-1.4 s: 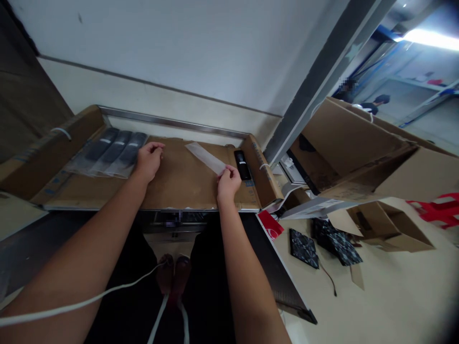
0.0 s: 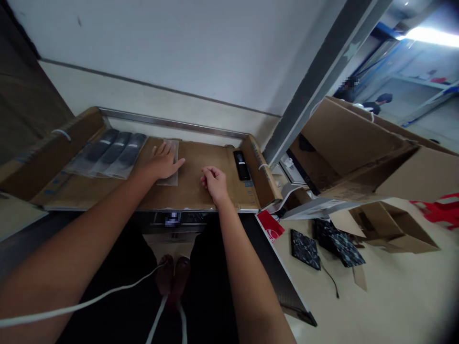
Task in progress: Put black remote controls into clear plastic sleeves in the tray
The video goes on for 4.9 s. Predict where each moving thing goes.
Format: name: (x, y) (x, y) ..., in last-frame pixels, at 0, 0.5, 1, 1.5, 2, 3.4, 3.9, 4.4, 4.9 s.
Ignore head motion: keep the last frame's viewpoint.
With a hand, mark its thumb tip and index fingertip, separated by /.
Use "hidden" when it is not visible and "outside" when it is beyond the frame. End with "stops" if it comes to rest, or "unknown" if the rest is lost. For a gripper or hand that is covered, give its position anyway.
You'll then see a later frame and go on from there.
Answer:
black remote control: (131, 150) (131, 150) (135, 151) (139, 153) (120, 225) (145, 266) (154, 277) (228, 186) (228, 162)
clear plastic sleeve: (126, 157) (126, 157) (129, 161) (131, 165) (111, 215) (139, 258) (145, 218) (148, 190) (144, 190)
left hand: (184, 159)/(175, 145) (185, 149)/(174, 138) (157, 138)/(148, 132) (150, 157)/(135, 157) (136, 209)/(124, 206) (128, 234)/(130, 230) unknown
right hand: (204, 168)/(202, 170) (205, 167)/(202, 170) (205, 166)/(203, 170) (206, 167)/(204, 171) (130, 264)/(142, 234) (145, 307)/(150, 283) (146, 319)/(151, 289) (219, 198)/(227, 183) (228, 165)/(233, 160)

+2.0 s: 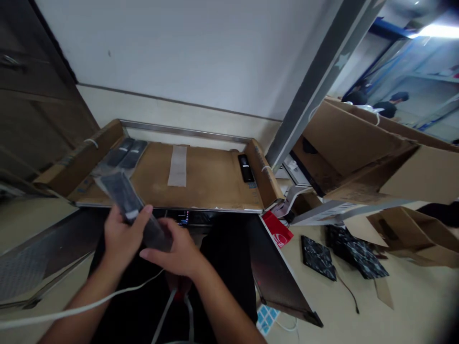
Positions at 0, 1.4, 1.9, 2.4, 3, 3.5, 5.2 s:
black remote control: (138, 216) (157, 255) (164, 267) (231, 186) (232, 165) (233, 166) (236, 169)
clear plastic sleeve: (131, 208) (152, 249) (157, 215) (160, 191) (156, 192) hidden (164, 179)
left hand: (150, 205)/(140, 204) (143, 227)/(145, 225) unknown
right hand: (145, 252)/(155, 228) (156, 293)/(160, 275) (158, 304)/(161, 280) (223, 198)/(230, 184) (232, 168)/(237, 163) (234, 173)/(237, 170) (183, 185)/(181, 185)

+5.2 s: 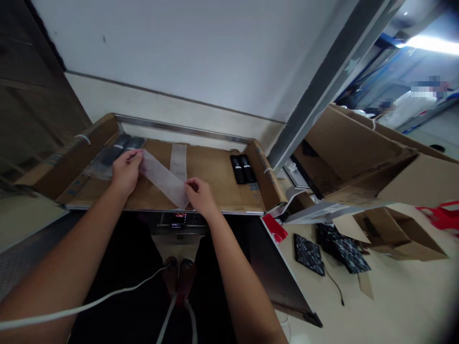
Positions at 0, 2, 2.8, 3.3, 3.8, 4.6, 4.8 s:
clear plastic sleeve: (164, 180) (189, 164) stops
black remote control: (132, 146) hidden (160, 251) (162, 250) (163, 250) (166, 258) (168, 263)
clear plastic sleeve: (129, 149) hidden (152, 242) (161, 249) (161, 248) (163, 254) (175, 260)
right hand: (185, 187)/(183, 186) (213, 175)/(219, 184) (159, 272)/(166, 257) (166, 279)/(167, 265) (166, 285)/(163, 267) (165, 284)/(165, 270) (161, 294)/(164, 276)

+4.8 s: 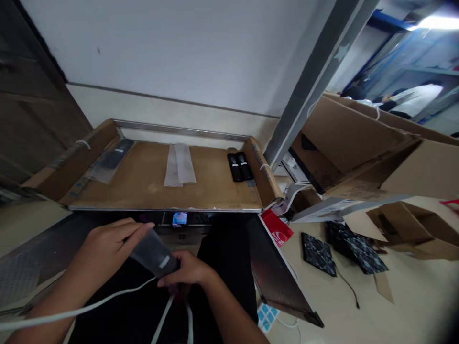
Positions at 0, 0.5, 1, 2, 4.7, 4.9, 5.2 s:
black remote control: (163, 260) (182, 250) (217, 163) (222, 164) (225, 167) stops
clear plastic sleeve: (152, 251) (159, 208) (162, 185) (164, 185) (180, 163) stops
black remote control: (116, 154) (116, 154) (116, 154) (116, 154) (122, 163) (122, 170) (122, 215)
clear plastic sleeve: (110, 161) (110, 161) (110, 161) (110, 161) (115, 175) (114, 183) (119, 214)
right hand: (157, 291)/(161, 273) (175, 271)/(177, 256) (214, 169)/(223, 155) (221, 165)/(225, 157) (210, 173)/(210, 170) (211, 171)/(211, 169) (155, 236)/(164, 216)

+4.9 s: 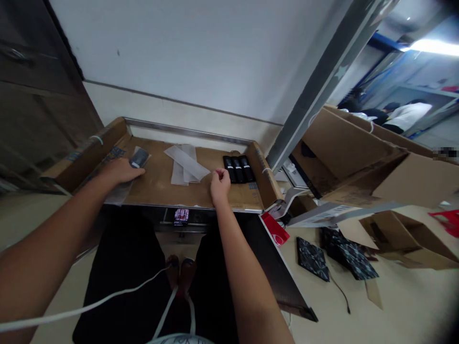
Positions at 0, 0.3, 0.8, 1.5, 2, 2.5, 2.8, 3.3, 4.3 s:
black remote control: (133, 166) (134, 208) (154, 248) (158, 247) (159, 253) (160, 249) (163, 249) (185, 250) (220, 165)
clear plastic sleeve: (126, 178) (133, 206) (152, 246) (153, 244) (152, 246) (151, 241) (154, 242) (146, 203) (166, 191)
left hand: (147, 171)/(130, 167) (147, 207)/(140, 205) (132, 221)/(138, 222) (149, 224)/(142, 237) (147, 220)/(147, 224) (150, 214)/(141, 222) (156, 215)/(145, 228) (134, 158)/(123, 169) (156, 161)/(149, 170)
right hand: (217, 172)/(217, 170) (164, 229)/(172, 212) (158, 275)/(158, 263) (160, 271)/(161, 259) (158, 281)/(158, 264) (158, 274)/(160, 259) (158, 276)/(161, 258) (182, 276)/(184, 264) (217, 170)/(223, 161)

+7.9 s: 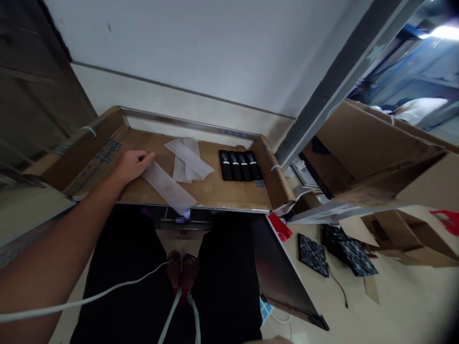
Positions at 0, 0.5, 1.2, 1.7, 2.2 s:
clear plastic sleeve: (168, 187) (168, 187) (168, 185) (168, 178) (167, 176)
left hand: (154, 155)/(146, 165) (154, 156)/(146, 165) (151, 152)/(145, 163) (147, 149)/(142, 161) (140, 147)/(137, 148)

